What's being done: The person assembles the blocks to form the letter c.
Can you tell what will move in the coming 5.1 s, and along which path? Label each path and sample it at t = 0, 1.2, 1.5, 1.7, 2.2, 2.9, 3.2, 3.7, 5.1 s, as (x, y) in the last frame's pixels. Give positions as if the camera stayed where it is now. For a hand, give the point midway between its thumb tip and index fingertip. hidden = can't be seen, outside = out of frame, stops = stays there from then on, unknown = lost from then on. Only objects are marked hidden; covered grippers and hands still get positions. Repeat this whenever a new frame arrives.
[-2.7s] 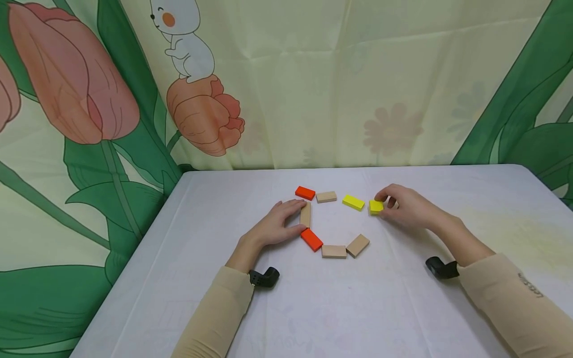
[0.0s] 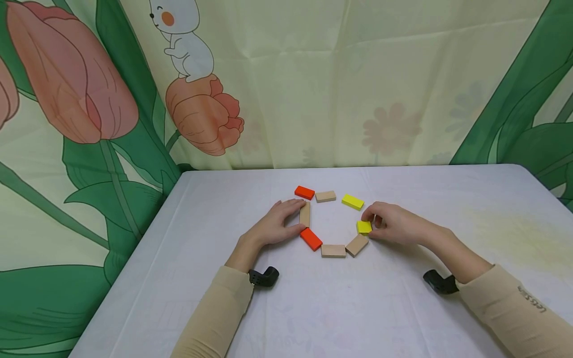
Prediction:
right hand: (370, 231) (372, 219) (371, 214) (369, 213) (365, 206) (352, 196) (346, 192) (336, 188) (311, 185)

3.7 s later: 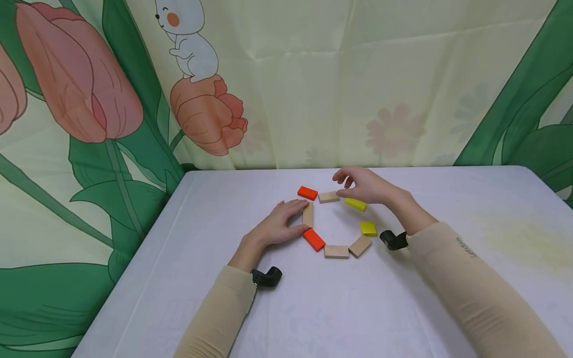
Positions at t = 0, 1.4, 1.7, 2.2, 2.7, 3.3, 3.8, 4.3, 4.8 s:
right hand: (339, 188) (314, 185) (310, 187) (309, 191) (310, 194) (315, 194) (318, 195) stops

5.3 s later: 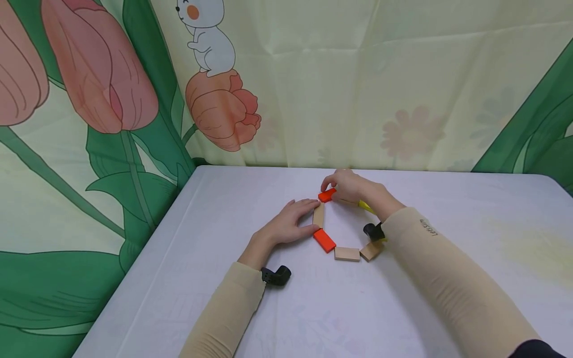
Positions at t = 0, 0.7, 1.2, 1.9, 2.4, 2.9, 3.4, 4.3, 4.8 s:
right hand: (331, 196) (330, 196) (329, 197) (329, 193) (337, 189) (348, 192) (353, 200) stops

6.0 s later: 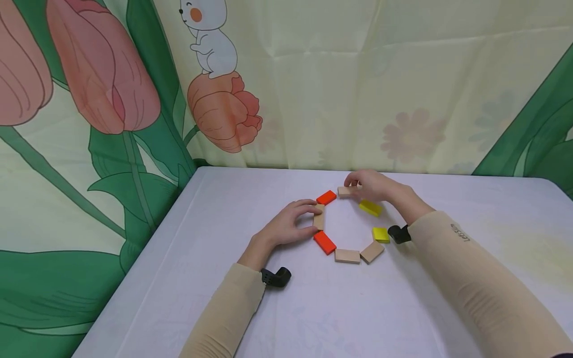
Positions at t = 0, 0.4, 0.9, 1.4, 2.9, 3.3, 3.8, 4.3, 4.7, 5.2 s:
right hand: (352, 192) (352, 191) (350, 192) (348, 194) (349, 192) (353, 190) (356, 191) (365, 196) (372, 202) (376, 210)

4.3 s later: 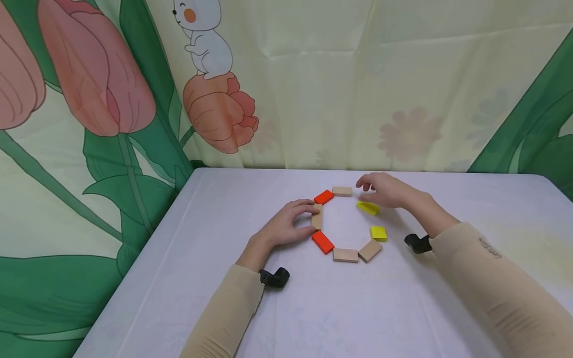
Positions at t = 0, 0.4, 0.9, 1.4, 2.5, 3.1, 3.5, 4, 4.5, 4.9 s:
long yellow rectangular block: (368, 207) (368, 207) (367, 206) (368, 206) (368, 200) (366, 196) (364, 195) stops
right hand: (362, 195) (369, 200) (374, 209) (375, 211) (375, 203) (373, 199) (371, 198) stops

